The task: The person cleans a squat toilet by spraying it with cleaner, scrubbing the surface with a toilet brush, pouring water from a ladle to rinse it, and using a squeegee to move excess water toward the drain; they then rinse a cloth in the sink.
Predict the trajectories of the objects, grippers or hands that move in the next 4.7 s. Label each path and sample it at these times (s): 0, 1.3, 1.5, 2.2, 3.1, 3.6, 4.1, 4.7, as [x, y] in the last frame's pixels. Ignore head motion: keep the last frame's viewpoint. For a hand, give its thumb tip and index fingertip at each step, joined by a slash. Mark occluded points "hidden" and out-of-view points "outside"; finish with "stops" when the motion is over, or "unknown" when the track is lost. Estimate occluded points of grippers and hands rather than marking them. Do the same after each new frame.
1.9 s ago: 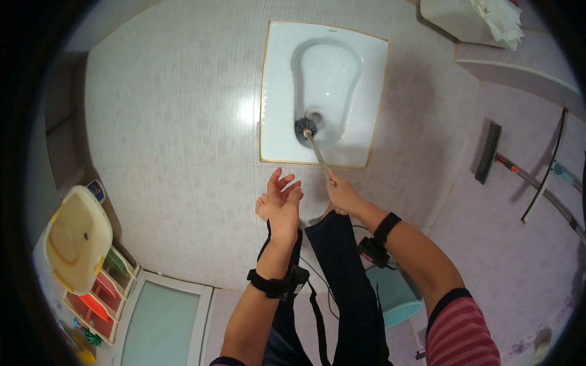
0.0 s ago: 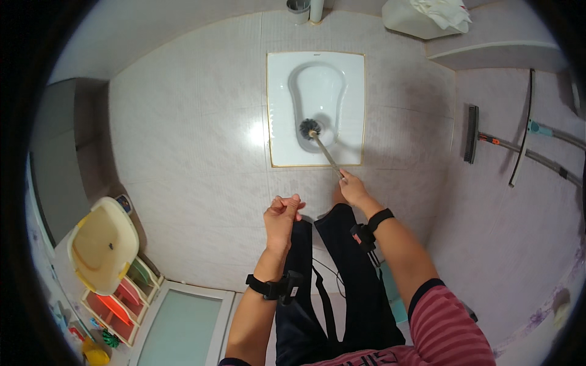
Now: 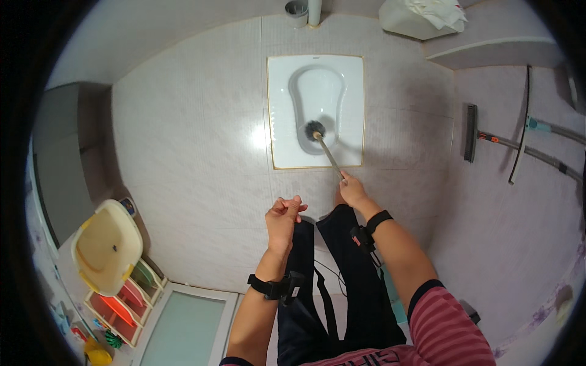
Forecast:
toilet brush: [327, 152] [476, 269] [477, 304] [467, 336] [468, 365] [463, 363] [413, 350] [360, 296]
long-handled steel ladle: hidden [413, 296] [413, 296] [427, 302] [419, 324] [424, 324] [429, 297] [407, 225]
left hand: [298, 201]/[298, 202] [457, 279]/[452, 289] [467, 309]/[464, 318] [454, 349]/[452, 345] outside outside [392, 363]/[381, 363] [359, 322]/[356, 314]
right hand: [341, 183]/[340, 173] [455, 307]/[440, 306] [444, 319]/[440, 316] [424, 332]/[421, 328] [404, 356]/[402, 359] outside/[383, 364] outside/[382, 362] [411, 300]/[412, 295]

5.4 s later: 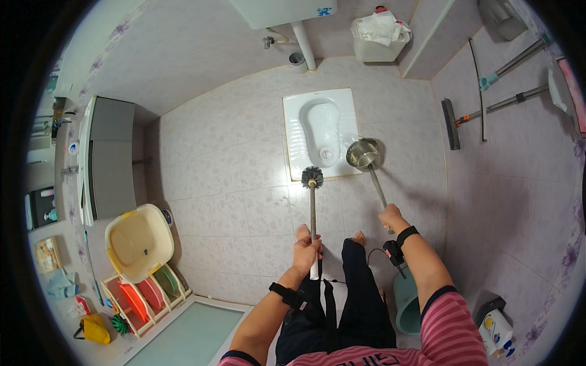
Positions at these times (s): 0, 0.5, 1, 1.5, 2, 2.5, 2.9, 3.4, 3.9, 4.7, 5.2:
toilet brush: [313, 217] [293, 225] [268, 236] [258, 239] [244, 236] [238, 233] [243, 230] [243, 221] [241, 213] [232, 197] [350, 215]
long-handled steel ladle: [376, 183] [367, 200] [333, 209] [316, 212] [280, 220] [270, 198] [281, 201] [258, 169] [239, 115] [315, 154] [436, 294]
left hand: [319, 241]/[320, 239] [299, 245]/[302, 244] [275, 254]/[279, 254] [265, 255]/[269, 259] [251, 255]/[253, 252] [245, 253]/[248, 250] [249, 249]/[252, 248] [250, 243]/[253, 243] [246, 237]/[249, 237] [238, 231]/[242, 224] [339, 232]/[337, 238]
right hand: [385, 217]/[385, 219] [381, 239]/[386, 238] [347, 233]/[349, 237] [332, 246]/[336, 249] [302, 244]/[304, 250] [282, 206]/[282, 207] [295, 220]/[298, 222] [280, 190]/[283, 194] [277, 148]/[263, 144] [355, 244]/[341, 225] [387, 348]/[406, 334]

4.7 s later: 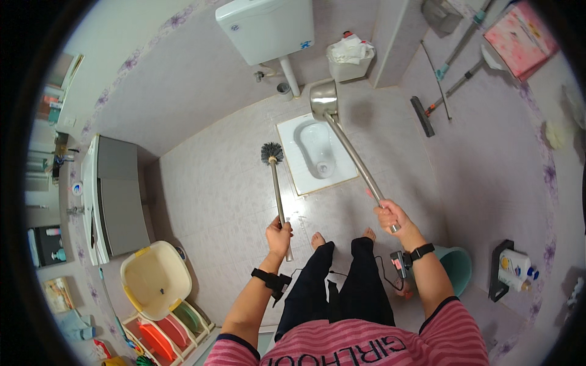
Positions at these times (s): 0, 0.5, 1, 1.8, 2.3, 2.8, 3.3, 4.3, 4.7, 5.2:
toilet brush: [278, 197] [374, 185] [453, 228] [473, 235] [413, 225] [308, 216] [307, 199] [297, 221] [289, 234] [284, 243]
long-handled steel ladle: [346, 146] [447, 235] [471, 289] [474, 289] [461, 279] [403, 216] [363, 153] [326, 163] [312, 158] [318, 180]
left hand: [287, 223]/[288, 219] [369, 199]/[368, 205] [449, 238]/[444, 238] [472, 246]/[464, 241] [416, 238]/[409, 232] [314, 236]/[308, 223] [315, 219]/[307, 211] [308, 233]/[299, 230] [301, 246]/[293, 242] [295, 255]/[288, 250]
right hand: [382, 203]/[369, 195] [429, 297]/[439, 282] [450, 305]/[456, 304] [453, 314]/[452, 311] [432, 332]/[440, 322] [404, 275]/[408, 262] [375, 180]/[375, 180] [340, 180]/[340, 180] [324, 175]/[322, 175] [334, 199]/[334, 198]

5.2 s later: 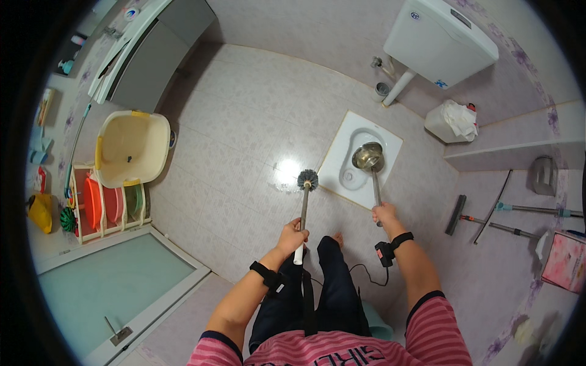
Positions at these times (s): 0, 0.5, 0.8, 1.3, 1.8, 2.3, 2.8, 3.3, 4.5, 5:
toilet brush: [304, 211] [302, 218] [300, 220] [319, 216] [351, 206] [406, 252] [425, 308] [423, 330] [379, 271] [332, 230]
long-handled steel ladle: [375, 180] [368, 186] [381, 183] [412, 198] [426, 239] [417, 332] [387, 360] [387, 362] [420, 303] [392, 225]
left hand: [307, 233]/[301, 220] [303, 240]/[298, 225] [302, 241]/[297, 227] [318, 236]/[311, 221] [339, 229]/[339, 205] [392, 266]/[396, 250] [414, 320]/[416, 304] [411, 341]/[416, 325] [364, 289]/[367, 272] [323, 254]/[322, 235]
right hand: [373, 209]/[374, 207] [367, 216]/[373, 205] [377, 227]/[387, 212] [391, 247]/[403, 238] [402, 270]/[402, 271] [366, 358]/[371, 353] [364, 361]/[363, 360] [373, 364]/outside [383, 338]/[384, 334] [376, 244]/[375, 243]

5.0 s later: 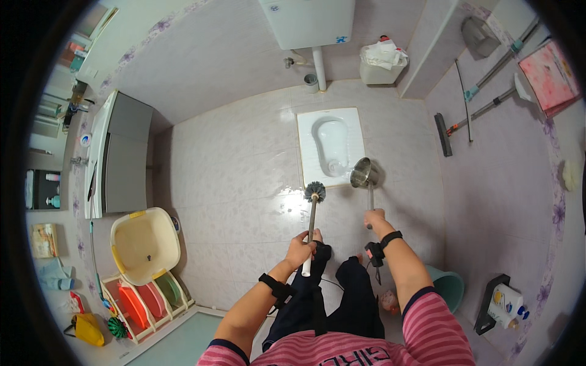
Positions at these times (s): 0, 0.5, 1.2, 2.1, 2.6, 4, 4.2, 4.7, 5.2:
toilet brush: [311, 223] [292, 216] [338, 201] [467, 250] [436, 249] [357, 136] [366, 117] [435, 43] [438, 16]
long-handled steel ladle: [371, 192] [357, 155] [428, 182] [463, 315] [447, 309] hidden hidden hidden hidden
floor squeegee with green grip: [508, 55] [508, 55] [508, 55] [508, 55] [508, 55] [508, 55] [508, 55] [517, 36] [514, 38]
left hand: [314, 245]/[308, 232] [296, 235]/[291, 224] [337, 228]/[327, 207] [459, 263]/[454, 262] [432, 267]/[429, 245] [373, 147]/[364, 153] [380, 118]/[374, 114] [440, 43]/[432, 44] [438, 13]/[432, 16]
right hand: [368, 215]/[367, 216] [360, 214]/[368, 195] [412, 255]/[426, 241] [437, 333]/[442, 329] [436, 325]/[434, 326] [439, 228]/[439, 218] [458, 176]/[455, 168] unknown

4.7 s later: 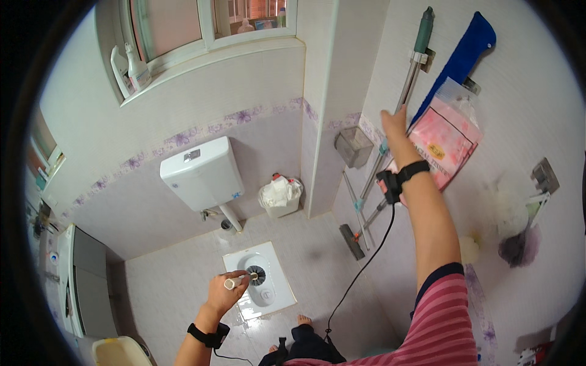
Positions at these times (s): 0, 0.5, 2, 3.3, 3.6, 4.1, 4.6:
toilet brush: [245, 278] [247, 247] [236, 286] [232, 296] [194, 314] [162, 332] [178, 330]
floor squeegee with green grip: [386, 142] [387, 141] [281, 272] [290, 285] [256, 298] [221, 312] [246, 301]
left hand: [247, 279]/[245, 277] [244, 248]/[243, 249] [265, 290]/[250, 263] [250, 301]/[247, 292] [209, 315]/[205, 307] [177, 334]/[172, 327] [199, 336]/[194, 330]
right hand: [382, 110]/[402, 105] [397, 76]/[409, 82] [277, 275]/[276, 267] [280, 282]/[284, 282] [244, 296]/[248, 296] [209, 310]/[213, 311] [238, 298]/[237, 296]

